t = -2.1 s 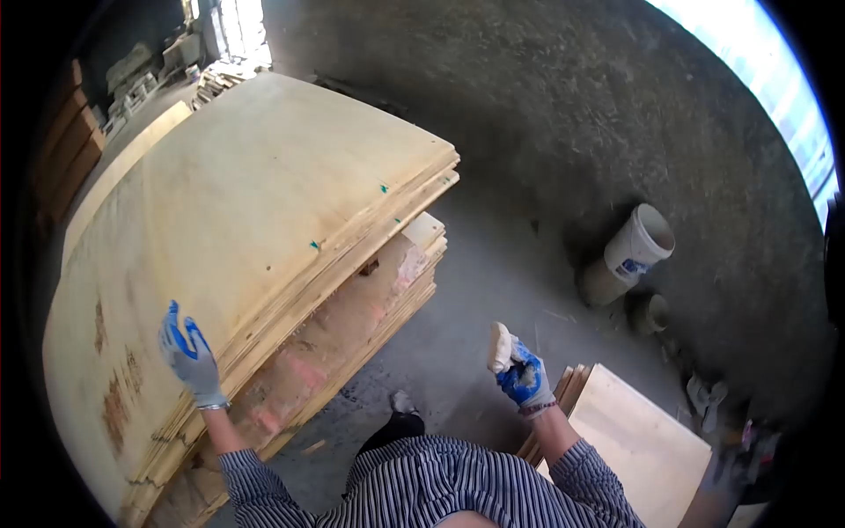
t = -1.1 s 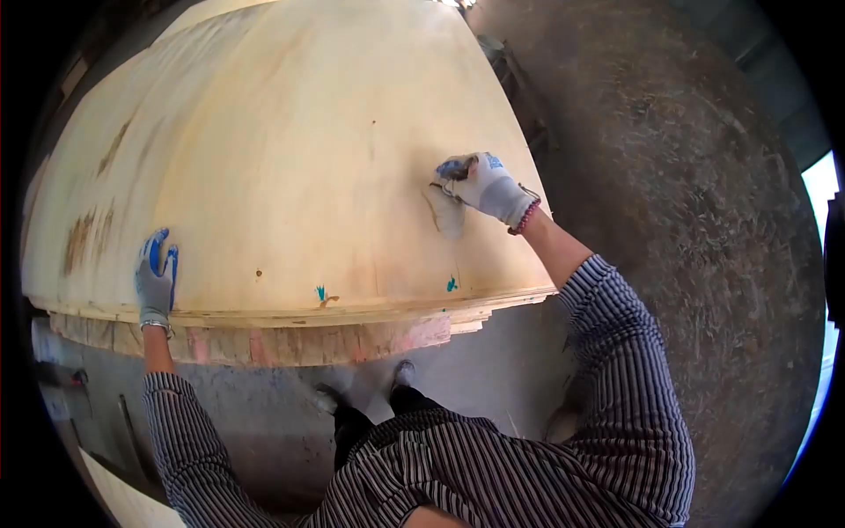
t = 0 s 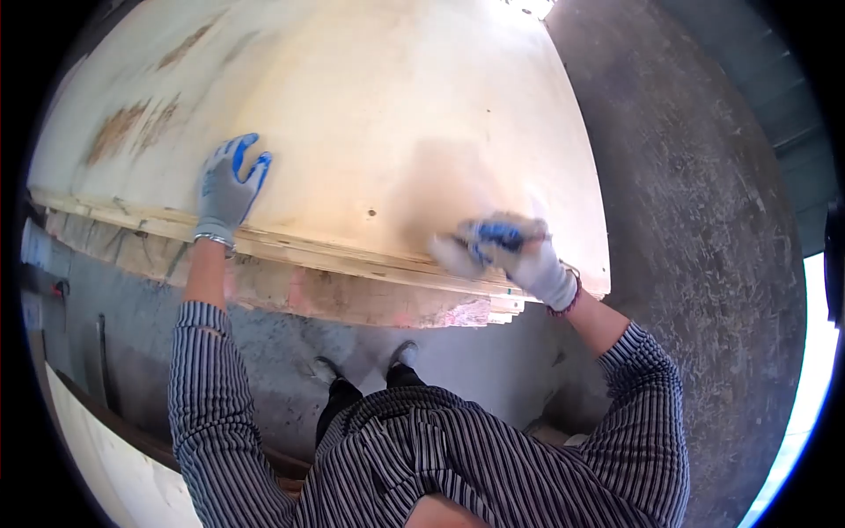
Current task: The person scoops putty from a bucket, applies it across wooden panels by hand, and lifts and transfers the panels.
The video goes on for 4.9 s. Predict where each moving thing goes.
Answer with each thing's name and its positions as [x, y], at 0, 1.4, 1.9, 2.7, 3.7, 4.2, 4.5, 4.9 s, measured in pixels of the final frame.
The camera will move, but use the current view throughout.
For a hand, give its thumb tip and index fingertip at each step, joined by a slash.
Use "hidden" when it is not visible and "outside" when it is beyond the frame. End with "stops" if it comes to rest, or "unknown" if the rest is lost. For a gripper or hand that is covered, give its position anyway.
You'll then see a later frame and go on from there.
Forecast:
putty knife: [469, 248] [285, 196] [289, 63] [299, 25] [185, 112] [135, 194] [119, 154] [93, 200]
left hand: [259, 158]/[252, 139] [171, 155]/[166, 140] [107, 158]/[105, 146] [102, 159]/[100, 145] [103, 157]/[101, 147] [95, 158]/[96, 148] [60, 215]/[61, 200] [56, 270]/[57, 259]
right hand: [478, 242]/[467, 228] [293, 208]/[277, 190] [300, 53]/[305, 42] [295, 24]/[301, 23] [189, 101]/[194, 97] [137, 200]/[135, 186] [117, 149]/[125, 140] [92, 200]/[96, 187]

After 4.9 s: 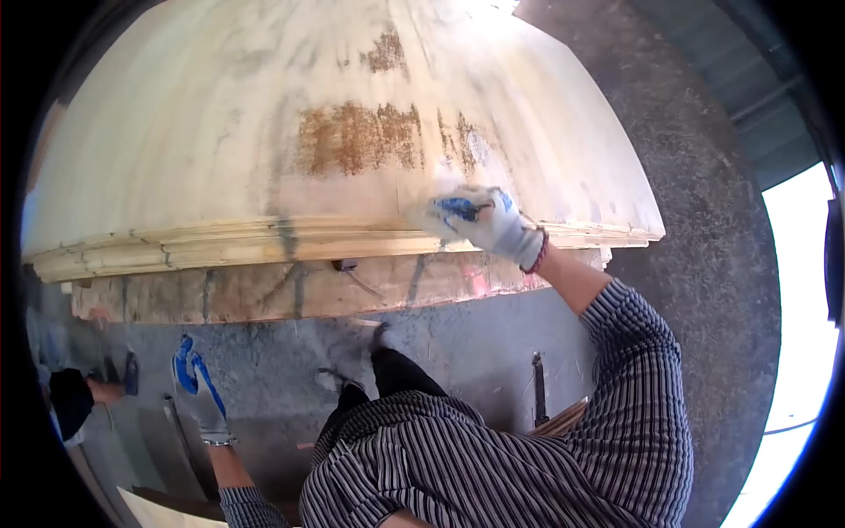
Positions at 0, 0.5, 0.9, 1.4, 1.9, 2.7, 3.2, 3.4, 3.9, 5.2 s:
putty knife: [442, 211] [386, 149] [317, 151] [241, 107] [159, 177] [211, 47] [139, 174] [111, 234] [173, 117] hidden
left hand: [194, 359]/[189, 342] [166, 374]/[160, 357] [165, 362]/[158, 345] [131, 417]/[125, 405] [64, 319]/[59, 304] [57, 213]/[57, 203] stops
right hand: [445, 212]/[438, 196] [390, 149]/[391, 140] [333, 137]/[331, 123] [230, 92]/[252, 89] [160, 175]/[158, 158] [210, 39]/[217, 38] [139, 183]/[140, 176] [115, 238]/[111, 223] [171, 105]/[182, 101] unknown

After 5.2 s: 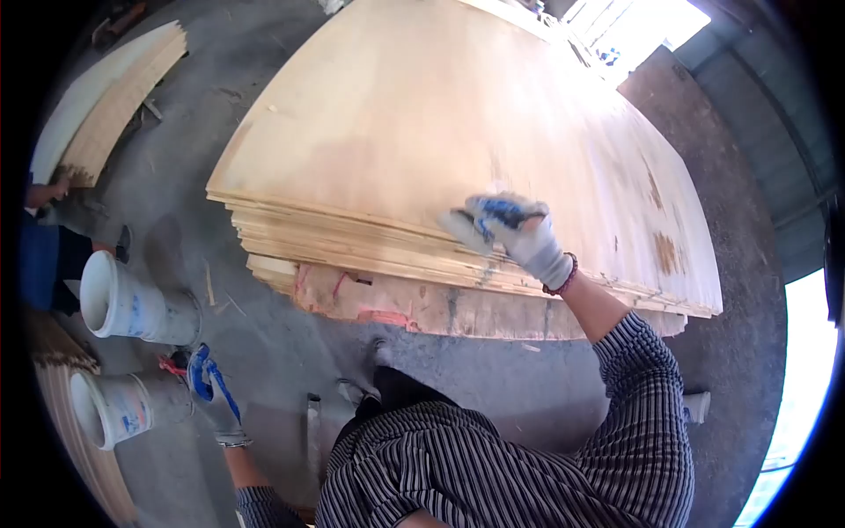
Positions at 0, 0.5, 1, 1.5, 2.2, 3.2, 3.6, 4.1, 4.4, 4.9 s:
putty knife: [470, 222] [417, 155] [362, 165] [288, 167] [338, 48] [204, 189] [270, 122] [231, 176] [371, 130] [217, 198]
left hand: [208, 366]/[201, 351] [191, 349]/[183, 334] [165, 303]/[164, 289] [124, 324]/[123, 313] [116, 316]/[115, 309] [117, 309]/[117, 299] [112, 321]/[111, 311] [120, 305]/[120, 295] [126, 284]/[127, 273] [130, 282]/[132, 272]
right hand: [483, 216]/[476, 205] [420, 157]/[418, 147] [372, 163]/[364, 151] [280, 173]/[281, 164] [345, 31]/[346, 33] [200, 196]/[195, 182] [267, 98]/[277, 104] [226, 156]/[236, 151] [375, 110]/[379, 108] [210, 182]/[217, 178]

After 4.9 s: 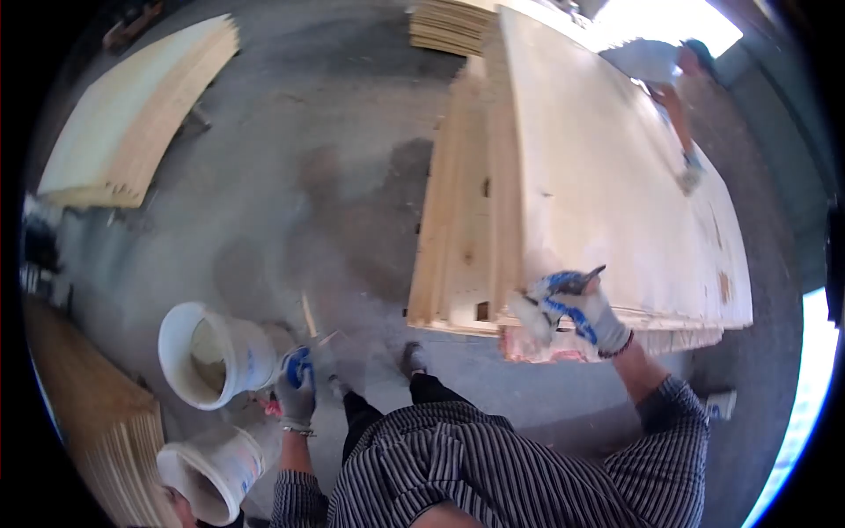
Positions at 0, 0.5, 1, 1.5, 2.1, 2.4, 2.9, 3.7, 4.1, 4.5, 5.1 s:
putty knife: [541, 301] [173, 398] [181, 401] hidden hidden hidden hidden hidden hidden hidden hidden
left hand: [304, 368]/[302, 355] [247, 447]/[244, 438] [209, 426]/[205, 412] outside/[456, 515] [649, 451]/[685, 416] [572, 213]/[627, 213] [552, 236]/[564, 239] [408, 171]/[417, 164] [259, 273]/[265, 279] [254, 290]/[262, 293] [250, 277]/[248, 280]
right hand: [550, 290]/[539, 280] [177, 404]/[169, 391] [300, 356]/[300, 344] [518, 428]/[514, 430] [503, 429]/[501, 426] [449, 431]/[450, 430] [345, 428]/[343, 429] [499, 374]/[506, 368] [501, 347]/[503, 349] [489, 361]/[497, 358] [482, 364]/[487, 363]

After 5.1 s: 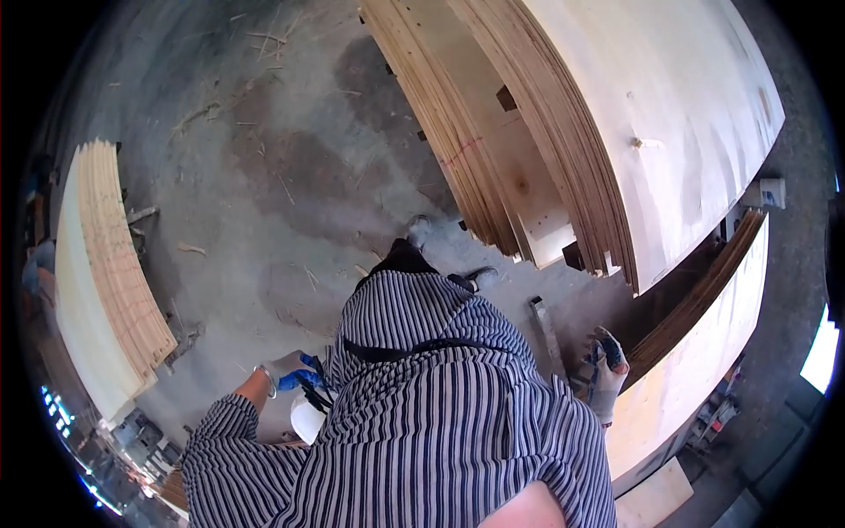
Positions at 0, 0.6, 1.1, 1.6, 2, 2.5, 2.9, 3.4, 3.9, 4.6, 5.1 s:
plywood sheet with brown patches: [687, 59] [687, 59] [687, 59] [687, 59] [687, 59] [687, 59] [766, 90] [782, 111] [780, 108] [767, 89] [770, 91]
left hand: [319, 380]/[319, 379] [317, 383]/[317, 378] [321, 361]/[321, 357] [321, 292]/[322, 285] [602, 253]/[637, 240] [628, 257]/[650, 259] [649, 282]/[665, 275] [673, 314]/[692, 309] [704, 223]/[721, 202] [683, 197]/[711, 183] [691, 165]/[726, 148]
right hand: [601, 347]/[602, 329] [589, 362]/[592, 347] [499, 418]/[501, 412] [511, 415]/[507, 413] [641, 301]/[644, 295] [666, 232]/[668, 234] [655, 225]/[657, 227] [647, 255]/[642, 231] [715, 301]/[713, 283] [708, 295]/[709, 282] [706, 295]/[707, 282]

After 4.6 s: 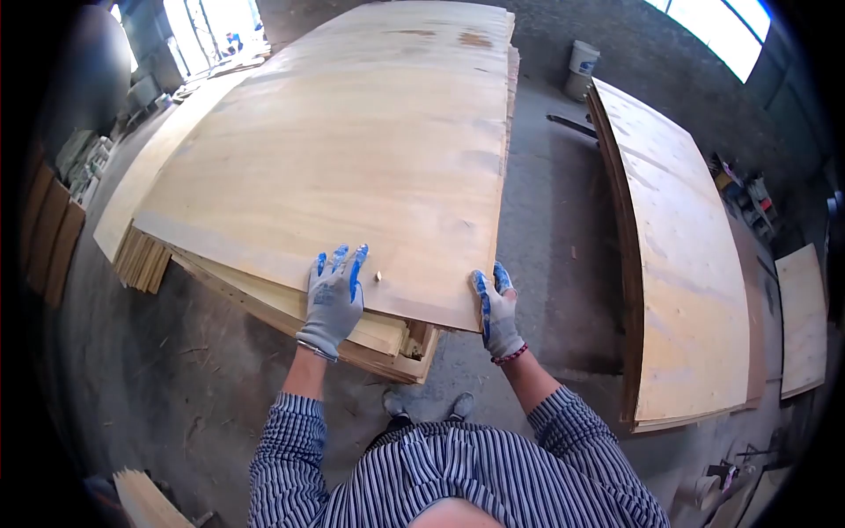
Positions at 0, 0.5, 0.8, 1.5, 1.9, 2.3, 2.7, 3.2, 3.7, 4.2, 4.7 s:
plywood sheet with brown patches: [370, 92] [373, 89] [385, 86] [413, 81] [462, 106] [512, 128] [495, 109] [565, 41] [716, 135] [726, 282] [720, 312]
left hand: [351, 283]/[358, 247] [325, 271]/[326, 231] [350, 273]/[344, 239] [330, 265]/[312, 245] [233, 313]/[218, 302] [226, 280]/[219, 271] [199, 254]/[193, 245] unknown
right hand: [479, 273]/[482, 260] [480, 274]/[484, 260] [481, 270]/[486, 257] [467, 298]/[462, 290] [536, 412]/[532, 390] [610, 407]/[607, 407] [562, 399]/[557, 396] [553, 372]/[539, 372] [645, 374]/[632, 380] [646, 396]/[641, 404] [639, 461]/[635, 457]

